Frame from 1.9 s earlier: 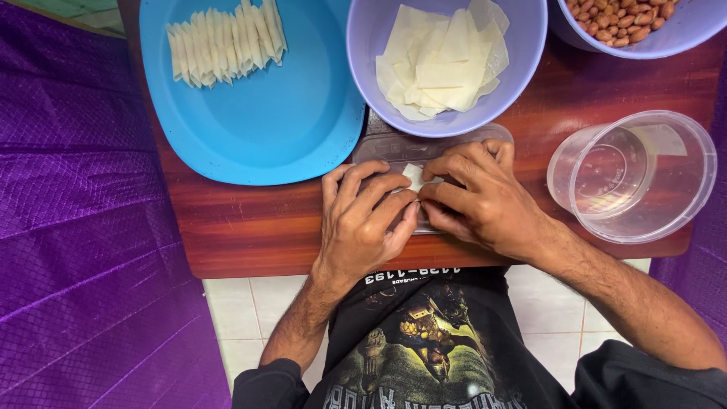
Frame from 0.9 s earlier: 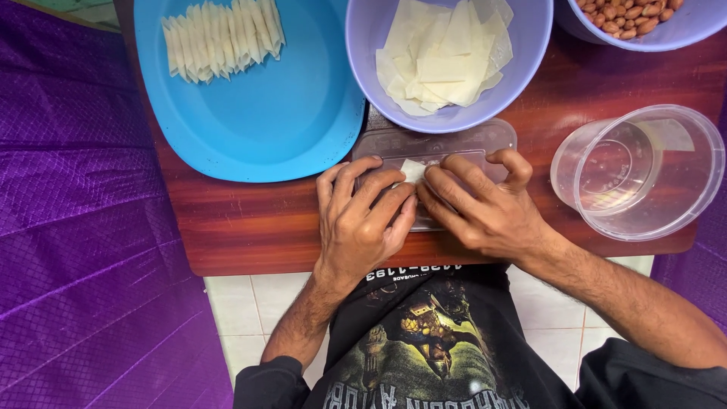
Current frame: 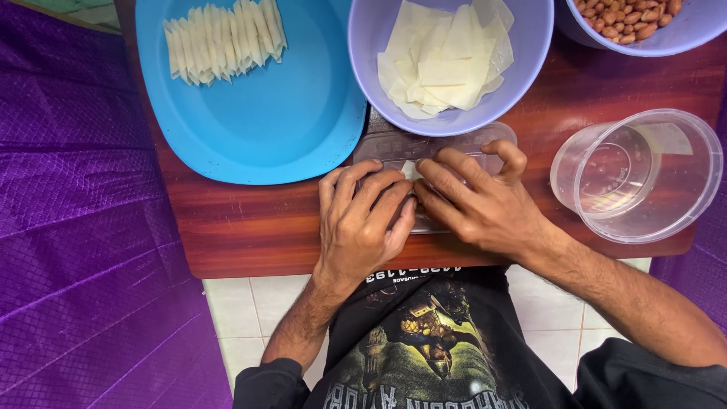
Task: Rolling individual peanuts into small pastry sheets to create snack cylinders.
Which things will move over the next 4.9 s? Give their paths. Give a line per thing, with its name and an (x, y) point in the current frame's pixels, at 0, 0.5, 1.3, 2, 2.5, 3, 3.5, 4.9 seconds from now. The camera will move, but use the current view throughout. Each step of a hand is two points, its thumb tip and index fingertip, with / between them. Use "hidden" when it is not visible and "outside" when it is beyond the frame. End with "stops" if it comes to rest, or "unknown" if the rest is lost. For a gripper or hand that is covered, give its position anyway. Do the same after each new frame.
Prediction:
left hand: (412, 196)/(409, 187) (409, 188)/(409, 187) (410, 189)/(413, 171) (409, 184)/(409, 179) (407, 180)/(407, 180) (408, 179)/(410, 174) (408, 177)/(408, 174) (406, 172)/(406, 170)
right hand: (423, 192)/(421, 189) (430, 187)/(426, 187) (427, 182)/(420, 181) (428, 178)/(423, 174) (429, 174)/(424, 172) (428, 173)/(419, 170) (427, 173)/(420, 170) (424, 162)/(421, 161)

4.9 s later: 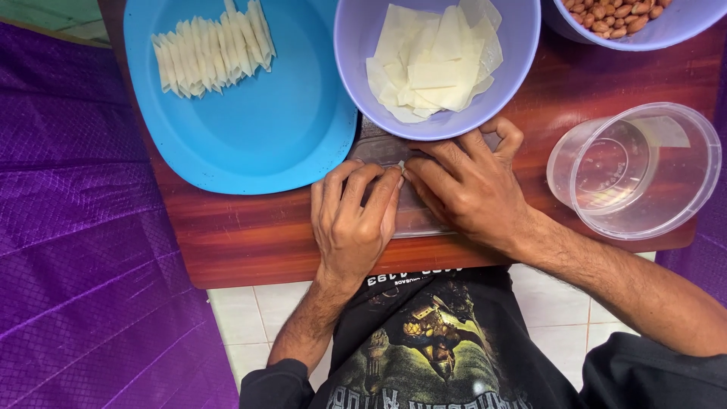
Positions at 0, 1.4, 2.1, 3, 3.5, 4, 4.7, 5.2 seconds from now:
small pastry sheet rolled into a cylinder: (402, 167) (397, 205) (424, 235) (447, 236) (450, 237) (456, 239) (460, 249) (455, 247)
left hand: (397, 176)/(396, 175) (407, 227)/(404, 220) (434, 245)/(433, 227) (451, 245)/(453, 236) (454, 244)/(456, 236) (458, 245)/(463, 237) (462, 257)/(458, 246) (458, 256)/(456, 247)
right hand: (415, 166)/(412, 165) (413, 207)/(415, 202) (447, 243)/(449, 243) (544, 187)/(612, 180) (554, 189)/(617, 178) (539, 299)/(621, 290) (464, 290)/(512, 280) (457, 283)/(467, 231)

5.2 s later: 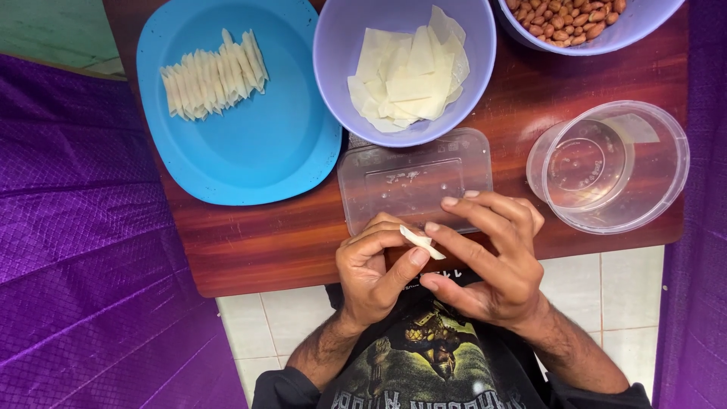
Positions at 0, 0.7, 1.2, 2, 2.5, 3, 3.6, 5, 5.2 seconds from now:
small pastry sheet rolled into a cylinder: (421, 242) (413, 241) (413, 245) (411, 245) (354, 231) hidden hidden hidden hidden
bunch of pale pastry sheets: (413, 75) (413, 75) (413, 75) (413, 75) (413, 75) (413, 75) (413, 75) (411, 73) (392, 32)
left hand: (424, 251)/(424, 243) (426, 249)/(419, 240) (425, 255)/(420, 242) (427, 256)/(420, 244) (360, 236)/(355, 228) (235, 68)/(224, 81) (239, 58)/(224, 70) (381, 89)/(405, 62) (371, 60)/(397, 30)
right hand: (423, 275)/(431, 227) (414, 288)/(425, 236) (419, 298)/(431, 241) (419, 302)/(425, 246) (433, 274)/(449, 239) (458, 254)/(466, 241) (481, 244)/(488, 239) (451, 41)/(436, 20) (446, 62)/(420, 8)

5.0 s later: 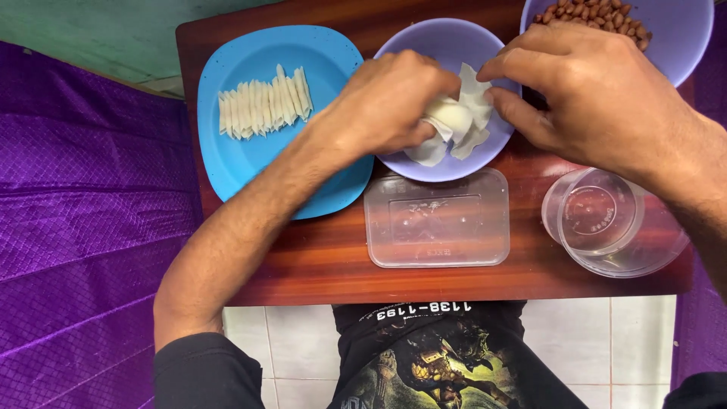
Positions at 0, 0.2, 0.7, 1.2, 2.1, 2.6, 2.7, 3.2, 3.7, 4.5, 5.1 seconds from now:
bunch of pale pastry sheets: (450, 114) (445, 80) (447, 97) (446, 88) (447, 111) stops
small square pastry sheet: hidden hidden hidden hidden (447, 130) (446, 132) (448, 127) (468, 136) (472, 124) (471, 123) (481, 139)
small square pastry sheet: hidden hidden hidden hidden hidden hidden hidden (456, 136) (445, 101) (435, 128) (426, 128)
left hand: (422, 125)/(445, 105) (424, 100)/(450, 78) (435, 135)/(455, 86) (445, 110)/(449, 56) (445, 151)/(459, 82) (444, 152)/(460, 83) (440, 152)/(458, 85) (461, 126)/(459, 119) (434, 97)/(427, 90) (430, 119)/(427, 85) (427, 109)/(429, 84)
right hand: (493, 91)/(482, 73) (489, 108)/(471, 63) (466, 95)/(470, 78) (475, 104)/(477, 82) (450, 146)/(462, 127) (453, 136)/(462, 124) (457, 130)/(466, 120) (466, 129)/(467, 107) (468, 145)/(471, 95) (479, 114)/(465, 88) (491, 106)/(464, 85)

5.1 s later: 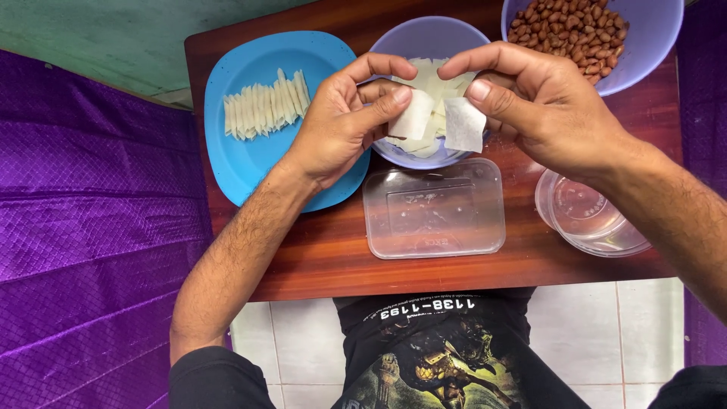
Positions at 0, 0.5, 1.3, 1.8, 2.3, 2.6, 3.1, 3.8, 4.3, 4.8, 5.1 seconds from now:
small square pastry sheet: (463, 124) (463, 134) (445, 233) (435, 239) (423, 258) (435, 224) (431, 207) (431, 208) (425, 212) (433, 236) (435, 233)
left hand: (410, 96)/(412, 74) (445, 149)/(447, 87) (438, 234)/(441, 186) (423, 230)/(423, 191) (428, 268)/(433, 209) (418, 225)/(414, 187) (430, 254)/(425, 227) (435, 250)/(430, 222) (433, 252)/(430, 226) (440, 264)/(436, 253) (471, 244)/(473, 238)
right hand: (468, 90)/(444, 74) (474, 107)/(453, 76) (457, 246)/(454, 191) (462, 240)/(453, 207) (447, 263)/(440, 220) (452, 227)/(452, 195) (461, 226)/(440, 214) (518, 240)/(527, 234) (599, 47)/(576, 17) (581, 45)/(585, 46) (606, 22)/(599, 24)

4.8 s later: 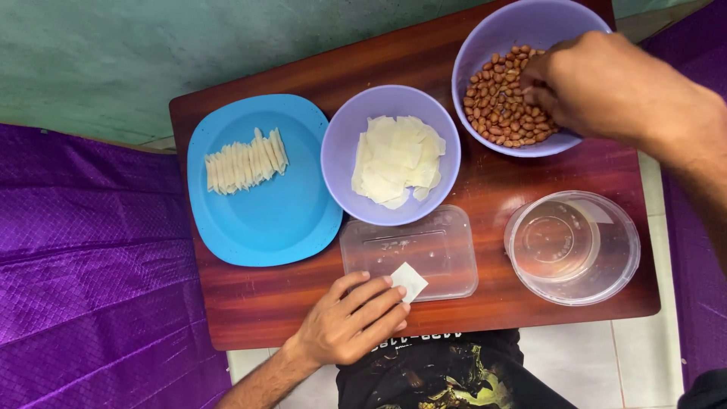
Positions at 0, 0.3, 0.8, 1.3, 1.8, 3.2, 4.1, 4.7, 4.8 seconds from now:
left hand: (407, 318)/(403, 308) (427, 308)/(430, 301) (460, 118)/(445, 113) (478, 74)/(462, 70) (480, 70)/(473, 66) (513, 80)/(500, 87) (520, 83)/(501, 82) (523, 69)/(510, 49) (532, 54)/(508, 53)
right hand: (536, 94)/(541, 93) (555, 76)/(550, 76) (534, 88)/(553, 91) (514, 92)/(527, 86) (501, 111)/(513, 115) (586, 87)/(566, 80) (598, 55)/(601, 58) (599, 69)/(597, 72) (600, 70)/(594, 72)

